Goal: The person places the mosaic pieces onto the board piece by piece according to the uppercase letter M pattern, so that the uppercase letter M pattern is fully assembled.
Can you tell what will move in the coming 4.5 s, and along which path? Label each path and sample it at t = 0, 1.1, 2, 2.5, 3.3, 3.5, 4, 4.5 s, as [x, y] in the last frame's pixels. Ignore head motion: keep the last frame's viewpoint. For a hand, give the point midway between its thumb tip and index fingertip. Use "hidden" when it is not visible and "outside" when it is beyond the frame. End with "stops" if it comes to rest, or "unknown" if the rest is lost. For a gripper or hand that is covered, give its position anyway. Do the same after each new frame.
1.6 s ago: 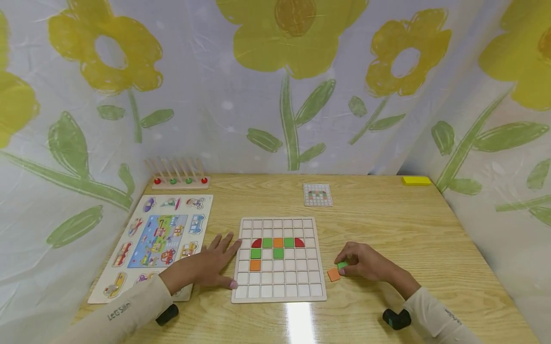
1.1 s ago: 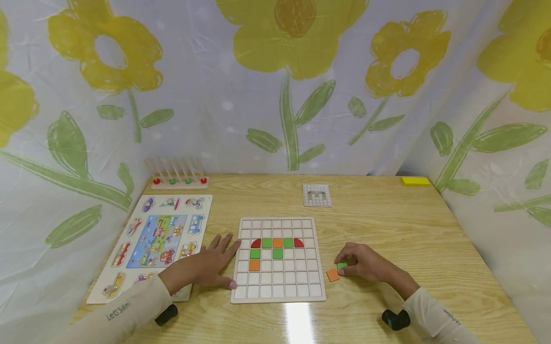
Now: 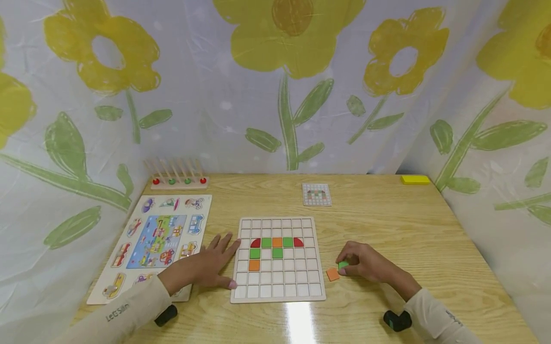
green square mosaic tile: [343, 265] [346, 256] [336, 254] [330, 251] [323, 247] [320, 245] [315, 243] [308, 244]
right hand: [330, 266] [330, 258] [324, 257] [319, 252] [313, 247] [311, 245] [306, 244] [299, 246]

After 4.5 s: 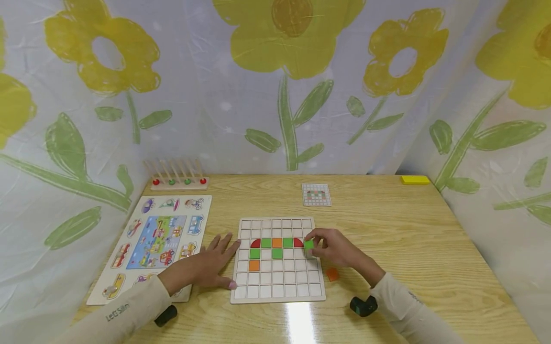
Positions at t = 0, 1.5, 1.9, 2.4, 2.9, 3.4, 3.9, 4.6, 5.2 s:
green square mosaic tile: [308, 245] [299, 251] stops
right hand: [299, 246] [290, 251] [290, 252] [291, 253] [292, 253] [293, 252] [296, 251] [314, 259] [320, 270]

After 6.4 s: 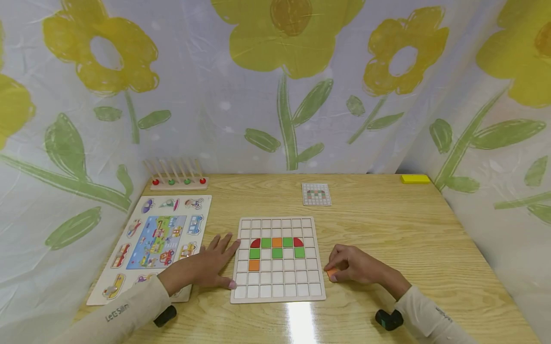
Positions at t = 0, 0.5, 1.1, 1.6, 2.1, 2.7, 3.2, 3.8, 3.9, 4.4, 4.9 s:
orange square mosaic tile: [332, 272] [334, 272] [334, 263] [332, 259] [327, 256] [324, 255] [319, 254] [313, 257] [312, 257] [309, 259] [305, 261]
right hand: [320, 273] [321, 273] [319, 266] [318, 262] [314, 259] [311, 259] [309, 255] [304, 257] [303, 257] [299, 260] [296, 261]

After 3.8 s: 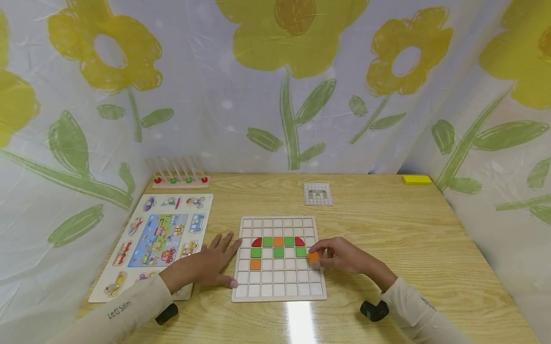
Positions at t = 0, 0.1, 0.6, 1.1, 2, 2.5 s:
orange square mosaic tile: [314, 257] [313, 257] [310, 259] [306, 261] [302, 261] [302, 263]
right hand: [305, 256] [304, 257] [300, 260] [298, 260] [293, 262] [294, 263]

